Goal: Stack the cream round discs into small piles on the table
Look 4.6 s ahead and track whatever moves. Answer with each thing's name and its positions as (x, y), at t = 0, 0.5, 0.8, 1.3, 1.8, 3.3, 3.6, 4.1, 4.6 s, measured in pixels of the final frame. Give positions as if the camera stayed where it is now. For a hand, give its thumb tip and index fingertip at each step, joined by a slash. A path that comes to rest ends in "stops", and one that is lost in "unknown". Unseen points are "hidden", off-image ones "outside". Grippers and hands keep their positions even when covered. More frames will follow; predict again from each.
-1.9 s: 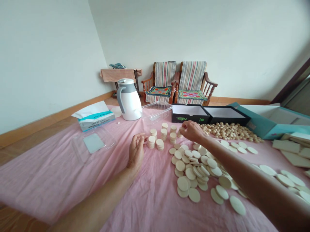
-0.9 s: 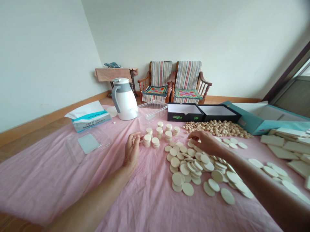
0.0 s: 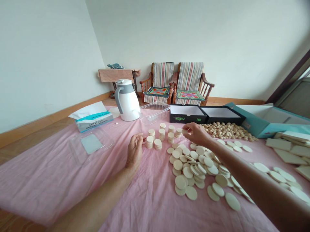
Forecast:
cream round disc: hidden hidden (194, 142) (181, 129) (180, 129) (180, 129) (180, 129) (180, 129) hidden
left hand: (142, 137)/(143, 135) (142, 136)/(143, 135) (142, 137)/(143, 135) (142, 136)/(143, 135) (153, 147)/(154, 141) (182, 149)/(187, 146) (189, 144)/(194, 143) (168, 162)/(170, 163) (165, 161)/(168, 161)
right hand: (185, 133)/(183, 132) (189, 131)/(186, 129) (196, 142)/(196, 142) (182, 128)/(179, 127) (182, 146)/(178, 144) (211, 152)/(205, 151) (212, 152)/(206, 150) (196, 139)/(192, 137) (178, 130)/(178, 126)

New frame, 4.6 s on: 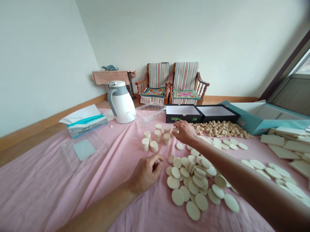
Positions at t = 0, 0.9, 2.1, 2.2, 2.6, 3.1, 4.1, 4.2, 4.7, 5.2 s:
cream round disc: hidden hidden hidden hidden hidden hidden hidden (198, 143) (177, 142) (175, 142)
right hand: (174, 131)/(174, 127) (176, 133)/(173, 127) (190, 135)/(188, 135) (199, 136)/(195, 135) (207, 141)/(197, 137) (204, 142)/(198, 138) (199, 140)/(198, 139) (196, 138)/(195, 137) (178, 143)/(178, 143) (173, 144)/(175, 142)

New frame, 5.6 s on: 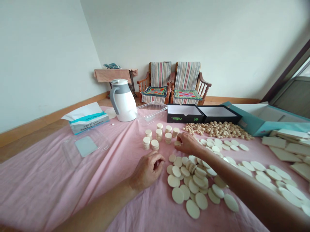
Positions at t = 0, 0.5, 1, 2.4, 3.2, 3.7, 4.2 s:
cream round disc: hidden hidden hidden (187, 151) (178, 138) (176, 140) (176, 140)
cream round disc: hidden hidden hidden hidden hidden (186, 149) (181, 139)
right hand: (178, 145)/(179, 144) (179, 139)/(181, 138) (193, 138)/(192, 138) (190, 148)/(186, 148) (180, 141)/(179, 139) (191, 147)/(184, 145) (181, 140)/(181, 140)

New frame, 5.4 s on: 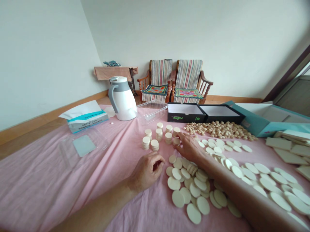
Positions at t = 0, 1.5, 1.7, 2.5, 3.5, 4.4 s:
cream round disc: hidden (188, 150) (183, 139) (177, 139) hidden hidden
cream round disc: hidden hidden hidden (192, 147) (177, 137) (176, 138)
right hand: (178, 145)/(177, 138) (192, 152)/(186, 148) (185, 142)/(185, 140) (194, 142)/(191, 141) (182, 139)/(178, 134) (182, 137)/(181, 135)

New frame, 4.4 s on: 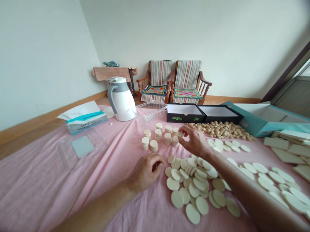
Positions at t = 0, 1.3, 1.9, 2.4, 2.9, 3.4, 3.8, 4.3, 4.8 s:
cream round disc: hidden (189, 137) (183, 138) (183, 138) hidden hidden hidden hidden hidden
cream round disc: hidden hidden hidden (193, 134) (183, 136) (183, 137) (183, 137) (183, 137) hidden
cream round disc: hidden hidden hidden hidden hidden hidden hidden (195, 143) (182, 137)
right hand: (181, 137)/(180, 135) (191, 138)/(190, 136) (200, 140)/(197, 139) (194, 139)/(192, 137) (183, 136)/(185, 134) (200, 143)/(199, 142) (199, 143)/(192, 141) (196, 142)/(194, 141) (183, 138)/(181, 134)

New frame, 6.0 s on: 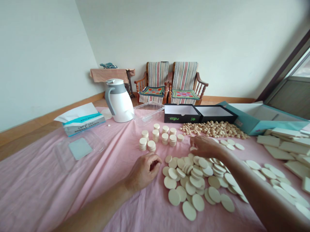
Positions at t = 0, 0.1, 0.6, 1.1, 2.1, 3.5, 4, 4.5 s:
cream round disc: (193, 149) (191, 148) (187, 137) (180, 136) (180, 136) hidden hidden hidden
cream round disc: hidden hidden hidden hidden hidden (201, 152) (196, 151) (193, 144)
right hand: (194, 149)/(192, 147) (193, 148)/(189, 146) (188, 139)/(187, 137) (188, 139)/(186, 137) (189, 139)/(184, 136) (200, 154)/(194, 151) (198, 152)/(192, 153) (196, 144)/(190, 141)

